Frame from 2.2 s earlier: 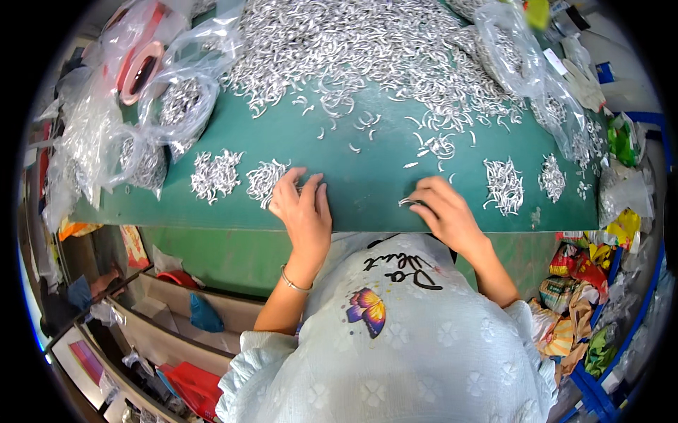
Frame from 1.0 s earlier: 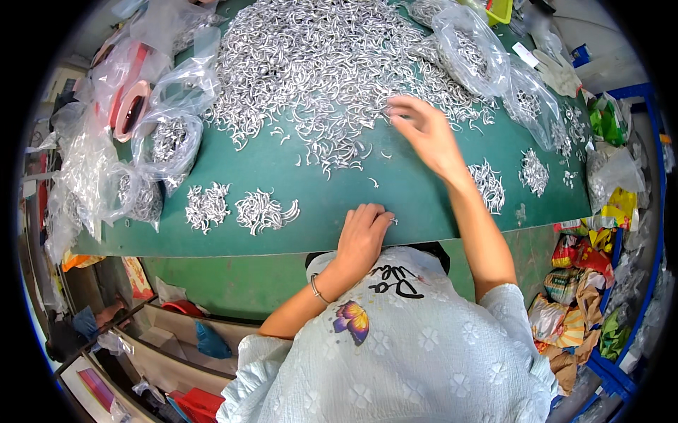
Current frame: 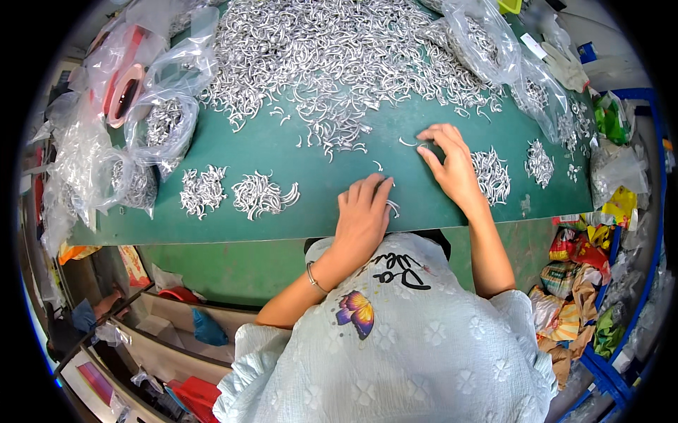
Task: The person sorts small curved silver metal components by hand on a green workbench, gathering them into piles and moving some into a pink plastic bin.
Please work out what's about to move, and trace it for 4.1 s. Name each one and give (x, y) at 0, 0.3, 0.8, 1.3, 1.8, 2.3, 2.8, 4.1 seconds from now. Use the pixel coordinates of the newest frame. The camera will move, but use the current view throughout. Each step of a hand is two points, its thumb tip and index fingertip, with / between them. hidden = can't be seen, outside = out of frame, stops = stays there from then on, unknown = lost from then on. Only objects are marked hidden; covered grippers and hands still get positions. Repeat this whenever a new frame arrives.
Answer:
left hand: (385, 205)/(390, 184) (381, 211)/(398, 194) (351, 204)/(352, 185) (341, 202)/(342, 191) (341, 201)/(342, 190) (342, 199)/(343, 189) (340, 198)/(342, 188) (336, 196)/(338, 188)
right hand: (420, 148)/(424, 138) (398, 163)/(404, 158) (357, 173)/(354, 155) (414, 127)/(412, 118) (400, 138)/(400, 121) (367, 169)/(363, 145) (419, 139)/(420, 122) (422, 143)/(428, 112)

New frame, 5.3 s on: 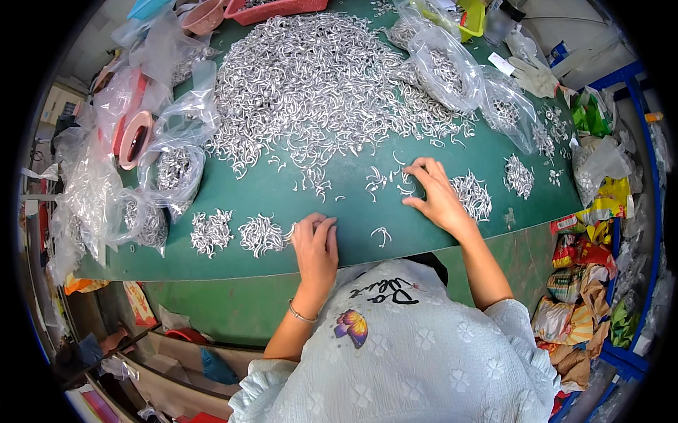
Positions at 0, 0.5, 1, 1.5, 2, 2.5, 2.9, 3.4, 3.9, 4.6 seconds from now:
small bunch of curved silver metal pieces: (381, 236) (385, 237) (385, 236) (370, 227) (372, 231) (367, 227) stops
left hand: (334, 229)/(333, 221) (387, 252)/(392, 235) (377, 241)/(384, 230) (373, 238)/(375, 229) (378, 242)/(380, 229) (366, 238)/(374, 221) (416, 273)/(426, 267) (407, 244)/(426, 248) (401, 246)/(424, 248) (401, 240)/(419, 237)
right hand: (411, 185)/(407, 169) (399, 163)/(404, 155) (412, 180)/(414, 168) (410, 209)/(409, 196) (427, 203)/(420, 191) (424, 213)/(422, 204) (417, 203)/(415, 195) (421, 229)/(423, 219) (425, 211)/(429, 197) (366, 242)/(363, 214)

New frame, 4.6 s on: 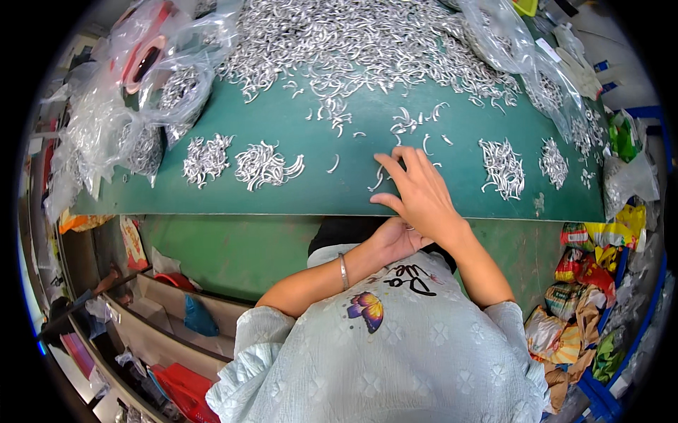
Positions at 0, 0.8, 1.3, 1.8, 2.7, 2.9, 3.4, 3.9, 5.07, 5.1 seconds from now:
small bunch of curved silver metal pieces: (379, 178) (413, 224) (409, 224) (403, 223) (400, 224) (398, 223) (399, 223) (398, 224) stops
left hand: (418, 201)/(439, 203) (422, 209)/(438, 211) (419, 207)/(434, 211) (403, 205)/(432, 214) (400, 202)/(432, 212) (399, 201)/(432, 210) (401, 201)/(433, 212) (403, 204)/(432, 211) (396, 209)/(407, 215) (395, 209)/(406, 214)
right hand: (381, 194)/(383, 161) (434, 196)/(440, 188) (418, 162)/(424, 156) (439, 123)/(445, 113) (407, 177)/(407, 165) (413, 136)/(412, 116) (413, 122)/(417, 116) (422, 118)/(420, 112) (354, 176)/(346, 157) (354, 178)/(347, 160)

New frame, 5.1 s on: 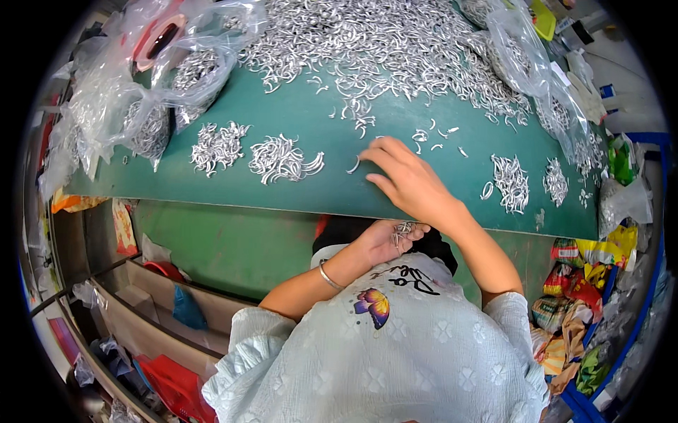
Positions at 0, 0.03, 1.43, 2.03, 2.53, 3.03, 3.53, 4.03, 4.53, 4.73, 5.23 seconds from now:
small bunch of curved silver metal pieces: (403, 232) (401, 231) (292, 144) hidden hidden hidden hidden hidden hidden hidden hidden
left hand: (405, 215)/(415, 221) (403, 215)/(414, 221) (311, 150)/(314, 139) (363, 143)/(369, 130) (373, 167)/(375, 160) (374, 183)/(376, 176) (381, 192)/(384, 183) (394, 199)/(403, 188) (393, 203)/(404, 189) stops
right hand: (372, 179)/(368, 160) (372, 181)/(367, 163) (388, 150)/(378, 134) (425, 140)/(425, 122) (404, 112)/(399, 84) (412, 143)/(419, 135) (444, 137)/(448, 131) (407, 138)/(409, 128) (408, 150)/(412, 142) (407, 178)/(410, 170) (400, 143)/(396, 127)

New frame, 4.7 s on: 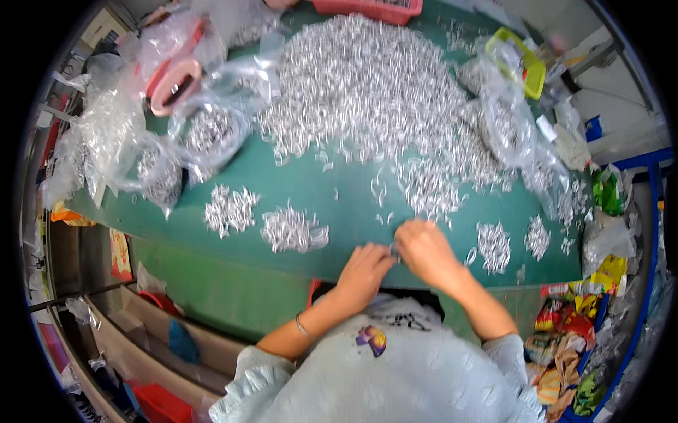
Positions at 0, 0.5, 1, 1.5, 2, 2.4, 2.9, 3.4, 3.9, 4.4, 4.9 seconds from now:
left hand: (385, 272)/(393, 262) (385, 270)/(397, 259) (380, 275)/(393, 262) (390, 271)/(400, 255) (383, 273)/(390, 257) (383, 273)/(388, 248) (383, 279)/(401, 255) (378, 274)/(383, 253) (370, 279)/(371, 257) (372, 278)/(377, 253) (381, 273)/(396, 255)
right hand: (399, 246)/(402, 239) (394, 214)/(391, 199) (416, 238)/(415, 230) (401, 242)/(400, 227) (406, 229)/(403, 210) (408, 256)/(398, 240) (423, 232)/(423, 218) (399, 263)/(403, 254) (401, 256)/(405, 257) (446, 254)/(451, 253) (463, 254)/(471, 248)

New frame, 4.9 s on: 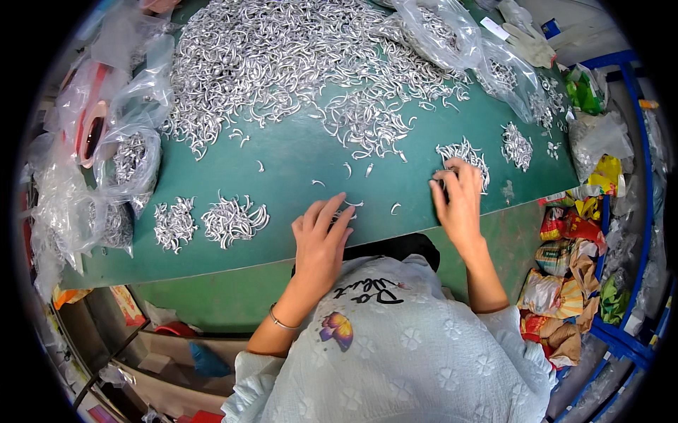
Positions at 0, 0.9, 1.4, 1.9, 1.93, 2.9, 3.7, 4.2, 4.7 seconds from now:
left hand: (344, 232)/(351, 209) (338, 232)/(354, 218) (355, 231)/(357, 216) (357, 230)/(358, 220) (356, 230)/(357, 220) (323, 209)/(327, 187) (320, 203)/(317, 194) (308, 187)/(304, 180) (333, 191)/(335, 182)
right hand: (433, 184)/(439, 175) (385, 117)/(387, 101) (366, 124)/(362, 110) (345, 141)/(346, 131) (347, 141)/(348, 130) (345, 134)/(345, 126) (381, 102)/(379, 96) (353, 114)/(353, 110) (354, 113)/(357, 104)

